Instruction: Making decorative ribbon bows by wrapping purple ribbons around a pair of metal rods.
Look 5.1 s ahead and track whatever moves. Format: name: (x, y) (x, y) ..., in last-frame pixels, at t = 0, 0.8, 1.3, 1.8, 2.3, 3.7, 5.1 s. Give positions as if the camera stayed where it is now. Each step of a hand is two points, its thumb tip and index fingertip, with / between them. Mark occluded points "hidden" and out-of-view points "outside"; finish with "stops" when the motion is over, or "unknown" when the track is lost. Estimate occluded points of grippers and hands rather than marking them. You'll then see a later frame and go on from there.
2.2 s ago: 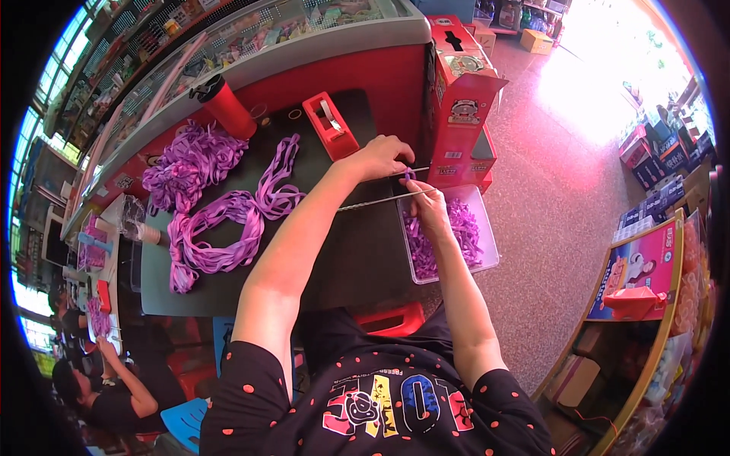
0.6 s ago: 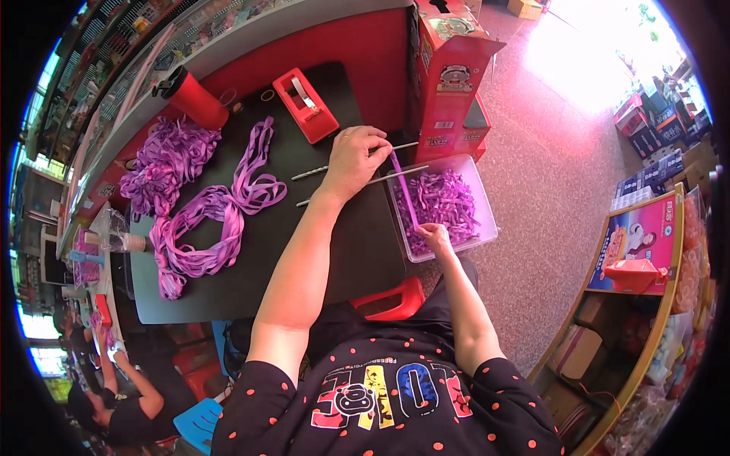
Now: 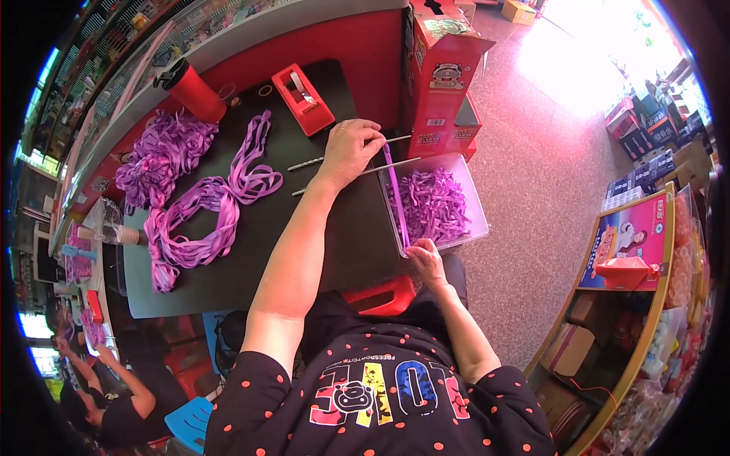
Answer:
purple ribbon: (396, 194) (411, 213) (407, 225) (385, 96) (384, 120) (398, 162) (394, 139)
right hand: (408, 256)/(409, 250) (431, 307)/(433, 296) (435, 321)/(428, 312) (412, 12)/(383, 4) (396, 55)/(381, 60) (418, 180)/(411, 172) (429, 94)/(402, 88)

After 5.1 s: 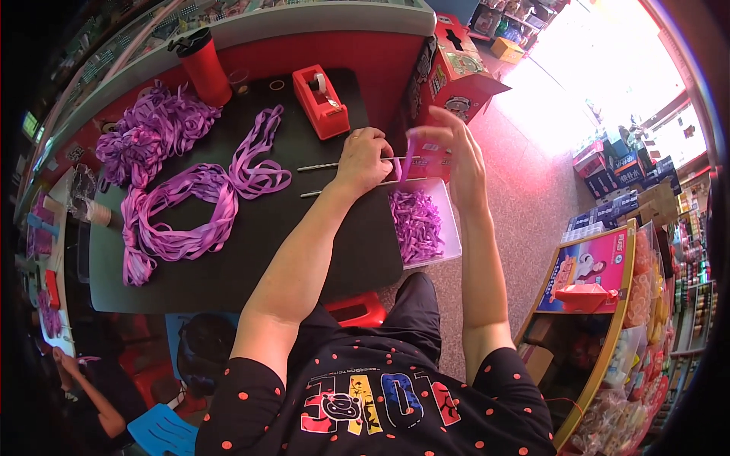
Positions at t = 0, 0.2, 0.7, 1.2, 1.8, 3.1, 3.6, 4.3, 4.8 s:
purple ribbon: (408, 157) (401, 151) (399, 174) stops
left hand: (384, 162)/(387, 155) (388, 165)/(389, 158) (386, 163)/(387, 157) (414, 196)/(423, 196) (386, 175)/(411, 172) (397, 181)/(416, 173) (398, 177)/(422, 166) (414, 185)/(409, 177) (425, 194)/(402, 176)
right hand: (460, 125)/(431, 113) (434, 104)/(413, 99) (421, 180)/(405, 179) (423, 180)/(413, 182) (430, 164)/(418, 170) (339, 80)/(343, 86) (350, 112)/(355, 118) (426, 147)/(421, 178) (432, 175)/(432, 196)

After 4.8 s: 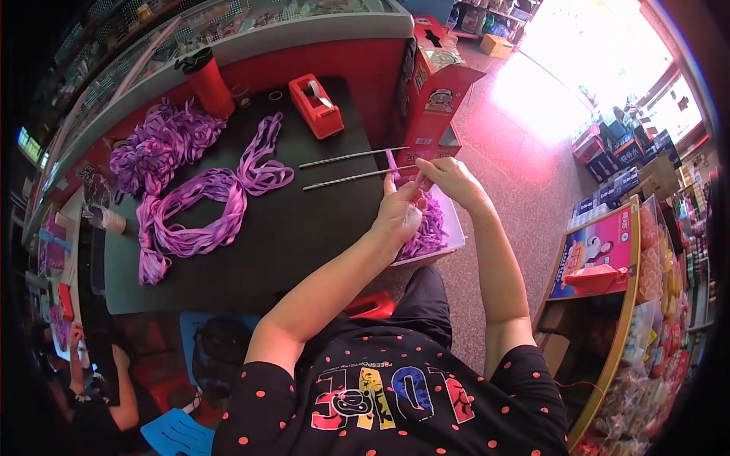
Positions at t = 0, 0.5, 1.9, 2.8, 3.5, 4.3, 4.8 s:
right hand: (419, 161)/(423, 182) (425, 161)/(424, 183) (394, 158)/(400, 162) (401, 171)/(389, 167) (399, 158)/(393, 162) (407, 149)/(398, 162) (410, 155)/(408, 161)

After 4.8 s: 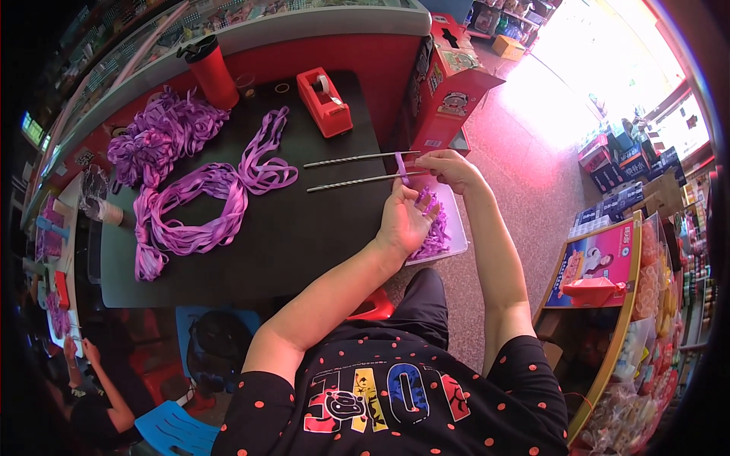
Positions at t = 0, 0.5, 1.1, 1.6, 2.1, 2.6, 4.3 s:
purple ribbon: (266, 163) (266, 163) (266, 163) (266, 163) (266, 163) (266, 163) (168, 142)
left hand: (416, 193)/(413, 173) (406, 189)/(413, 179) (407, 189)/(411, 176) (410, 188)/(411, 174) (410, 189)/(413, 177) (412, 188)/(416, 175) (78, 68)/(87, 63)
right hand: (420, 159)/(417, 165) (398, 171)/(393, 173) (418, 156)/(417, 155) (406, 164)/(400, 162) (427, 170)/(409, 163) (415, 167)/(412, 161) (445, 242)/(440, 231)

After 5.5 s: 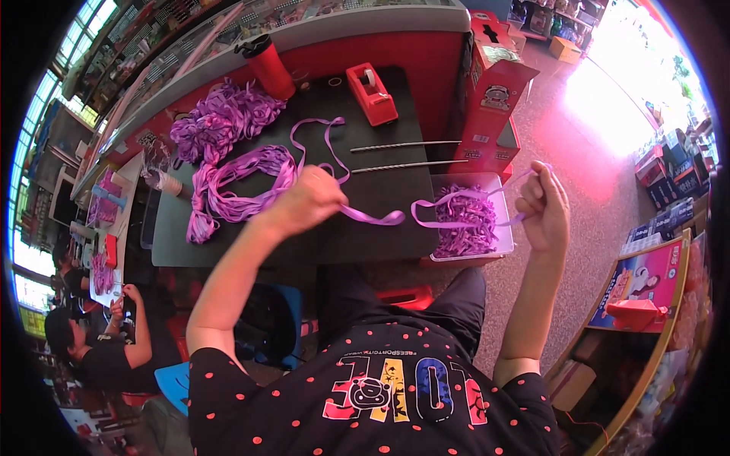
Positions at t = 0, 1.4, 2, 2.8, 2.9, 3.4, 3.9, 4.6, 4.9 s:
purple ribbon: (394, 218) (467, 149) (454, 140) (433, 156) (432, 155) (434, 162) (432, 183) (428, 195) (429, 189)
left hand: (339, 207)/(340, 203) (461, 136)/(454, 135) (451, 126)/(446, 124) (431, 144)/(427, 141) stops
right hand: (546, 170)/(532, 161) (482, 163)/(473, 164) (468, 151)/(464, 149) (443, 160)/(436, 158) (442, 162)/(435, 158) (437, 155)/(434, 149) (434, 211)/(435, 208) (427, 227)/(427, 229) (426, 218)/(425, 220)

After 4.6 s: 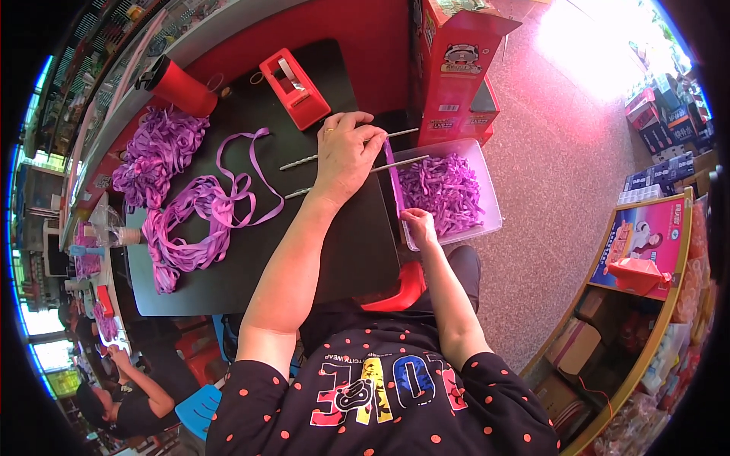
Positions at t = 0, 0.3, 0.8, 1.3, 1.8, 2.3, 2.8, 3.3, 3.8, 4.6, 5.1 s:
purple ribbon: (395, 182) (394, 176) (394, 178) (400, 194) (413, 216) (413, 215) (434, 208) (427, 225) (424, 223) (385, 84) (390, 111)
right hand: (402, 212)/(402, 213) (398, 202)/(398, 204) (397, 211)/(405, 212) (414, 244)/(415, 238) (431, 303)/(437, 303) (431, 304)/(435, 296) (483, 293)/(489, 279) (465, 331)/(466, 322) (447, 319)/(452, 318) outside (407, 53)/(385, 58)

